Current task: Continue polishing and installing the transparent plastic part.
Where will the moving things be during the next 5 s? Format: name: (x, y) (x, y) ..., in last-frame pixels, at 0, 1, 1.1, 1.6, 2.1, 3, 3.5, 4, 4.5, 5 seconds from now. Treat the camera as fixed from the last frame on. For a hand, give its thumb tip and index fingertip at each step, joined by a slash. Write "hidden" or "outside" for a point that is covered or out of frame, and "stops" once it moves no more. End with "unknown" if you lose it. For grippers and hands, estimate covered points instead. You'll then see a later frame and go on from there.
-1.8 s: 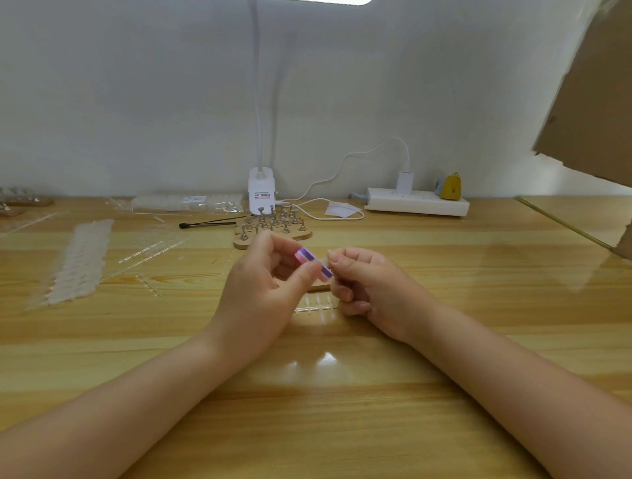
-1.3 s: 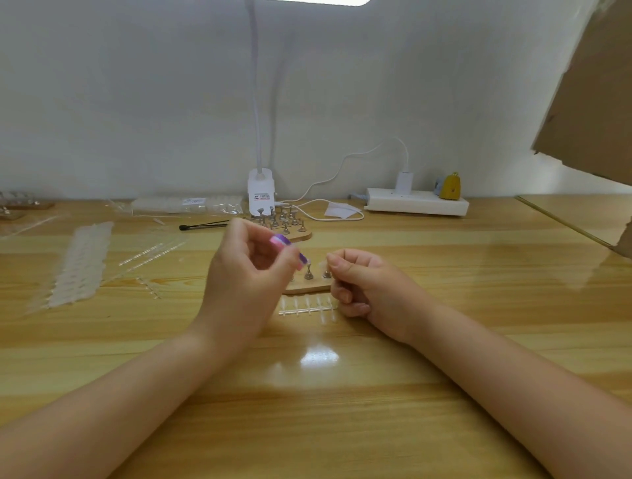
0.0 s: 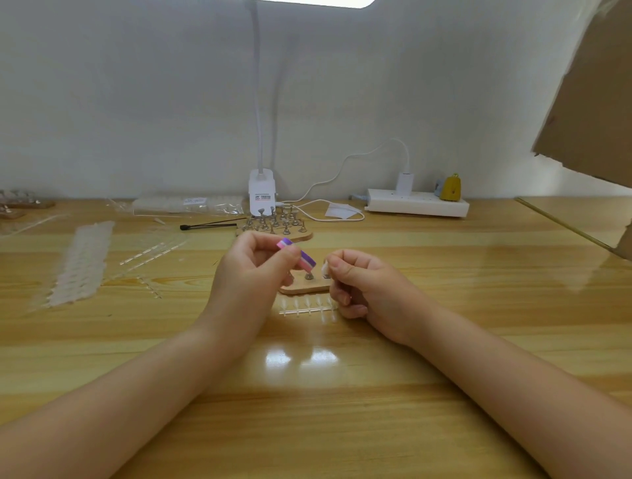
pink and purple nail buffer: (296, 255) (317, 270) (332, 283) (313, 267) (316, 269) (297, 291) (296, 314) stops
clear artificial nail tip: (325, 268) (327, 267) (332, 263) (324, 269) (325, 268) (329, 261) (311, 259) (294, 258) (277, 257) (285, 260)
left hand: (297, 246)/(291, 245) (319, 264)/(313, 257) (331, 276)/(326, 268) (310, 261)/(321, 254) (314, 264)/(324, 261) (315, 282)/(315, 284) (332, 282)/(326, 265) (286, 246)/(267, 243) (287, 258)/(275, 254) (297, 263)/(285, 257)
right hand: (323, 262)/(324, 276) (327, 256)/(327, 276) (331, 254)/(327, 272) (326, 258)/(323, 278) (327, 257)/(324, 276) (330, 251)/(331, 267) (319, 262)/(315, 287) (324, 262)/(330, 249) (335, 270)/(341, 291) (332, 264)/(343, 281)

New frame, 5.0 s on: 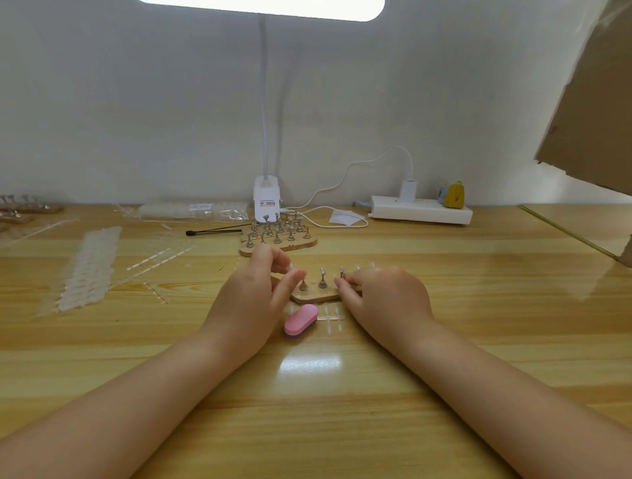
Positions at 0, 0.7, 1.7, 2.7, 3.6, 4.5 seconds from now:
clear artificial nail tip: (290, 267) (294, 268) (317, 275) (321, 274) hidden hidden
left hand: (302, 270)/(290, 264) (306, 274)/(294, 268) (329, 283)/(317, 274) (323, 277)/(320, 286) (309, 266)/(318, 280) (331, 302)/(321, 312)
right hand: (337, 270)/(347, 288) (336, 276)/(337, 282) (327, 279)/(317, 278) (326, 281)/(322, 277) (340, 273)/(339, 280) (351, 278)/(364, 305)

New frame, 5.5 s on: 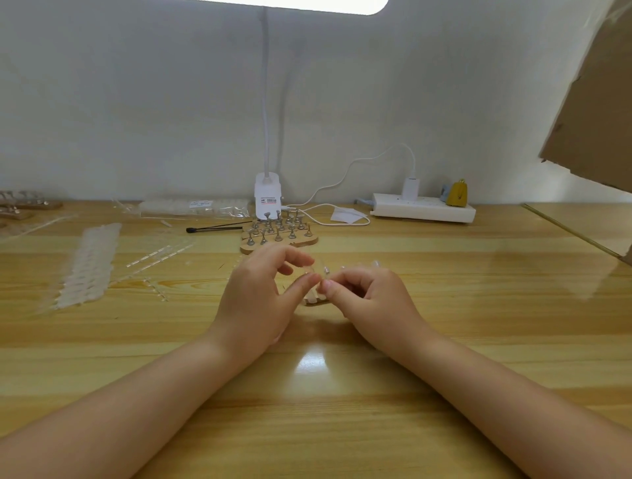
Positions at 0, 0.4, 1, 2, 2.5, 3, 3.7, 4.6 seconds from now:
pink and purple nail buffer: (304, 321) (304, 321) (304, 321) (304, 321) hidden hidden (323, 269) (311, 264)
narrow wooden nail stand with metal pegs: (322, 300) (322, 300) (322, 300) (326, 296) (325, 283) stops
clear plastic strip of nail tips: (312, 295) (318, 296) (323, 325) (334, 329) stops
clear artificial nail tip: hidden hidden hidden (317, 273) (322, 272) (327, 270) hidden (330, 269)
left hand: (317, 279)/(313, 262) (328, 282)/(321, 277) (303, 260)/(300, 259) (316, 275)/(313, 257) (314, 292)/(308, 286) (318, 284)/(286, 286) (324, 278)/(330, 255) (313, 277)/(309, 258)
right hand: (322, 283)/(319, 297) (327, 278)/(324, 296) (333, 319)/(313, 315) (320, 277)/(316, 279) (326, 278)/(327, 285) (330, 270)/(329, 278) stops

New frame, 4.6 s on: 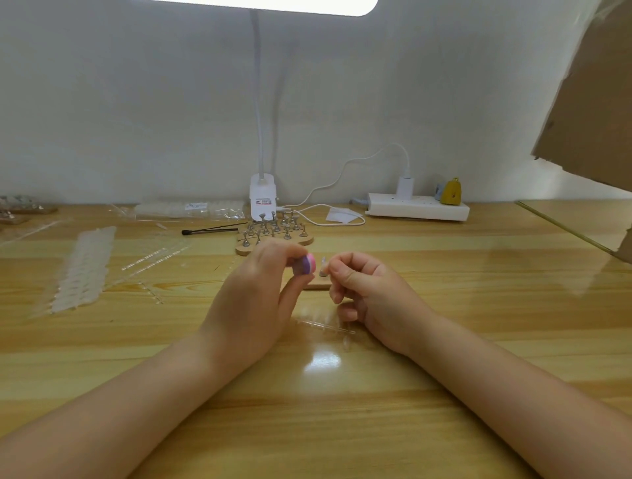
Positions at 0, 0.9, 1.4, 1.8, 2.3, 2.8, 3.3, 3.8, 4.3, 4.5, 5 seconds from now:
pink and purple nail buffer: (304, 264) (306, 269) (319, 276) (310, 273) (304, 267) (304, 264) (308, 270) (302, 275) (317, 269) (304, 262) (308, 275)
left hand: (307, 277)/(303, 258) (307, 274)/(312, 252) (321, 280)/(320, 258) (314, 279)/(308, 262) (306, 275)/(304, 258) (306, 274)/(307, 254) (313, 275)/(317, 254) (305, 279)/(307, 261) (305, 277)/(319, 250) (309, 270)/(310, 247) (312, 282)/(310, 265)
right hand: (326, 267)/(323, 273) (326, 267)/(325, 272) (324, 269)/(325, 277) (325, 269)/(328, 279) (337, 259)/(336, 271) (320, 277)/(320, 268) (321, 274)/(318, 280) (326, 270)/(322, 278) stops

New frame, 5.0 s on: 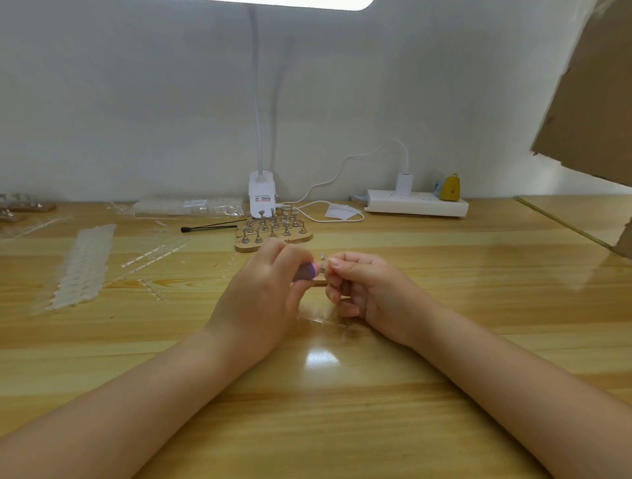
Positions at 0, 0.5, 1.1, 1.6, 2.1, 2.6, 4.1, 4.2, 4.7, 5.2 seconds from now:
pink and purple nail buffer: (307, 271) (309, 271) (310, 265) (312, 265) (312, 265) (308, 265) (302, 267) (303, 260) (307, 267) (310, 258)
left hand: (311, 277)/(309, 261) (318, 275)/(307, 258) (315, 277)/(308, 258) (319, 276)/(311, 256) (320, 279)/(313, 258) (312, 272)/(298, 252) (304, 276)/(309, 253) (308, 272)/(303, 250) (311, 273)/(307, 253) (314, 269)/(308, 246)

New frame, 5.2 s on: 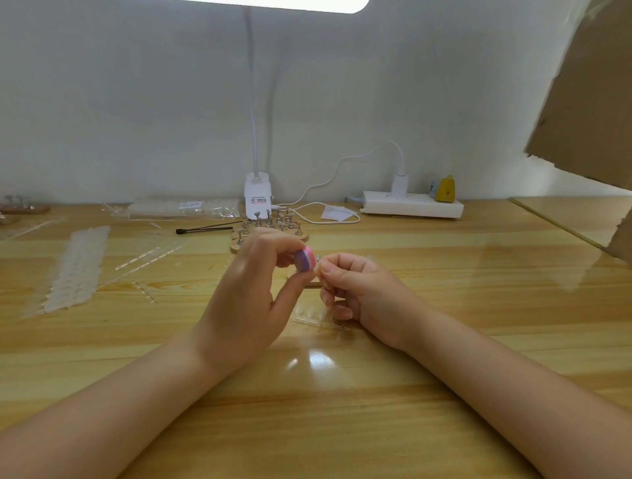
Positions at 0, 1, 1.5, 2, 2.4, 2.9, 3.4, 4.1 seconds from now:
pink and purple nail buffer: (305, 260) (278, 263) (271, 284) stops
left hand: (310, 270)/(304, 248) (281, 262)/(278, 256) (315, 277)/(319, 261) (302, 270)/(294, 265) (300, 276)/(294, 276) (306, 280)/(298, 274) (299, 275)/(298, 263) (314, 275)/(310, 266)
right hand: (317, 269)/(315, 279) (322, 265)/(315, 273) (316, 267)/(311, 284) (345, 235)/(341, 261) (334, 271)/(334, 285) (326, 266)/(331, 282) (327, 268)/(323, 270) (311, 279)/(305, 278)

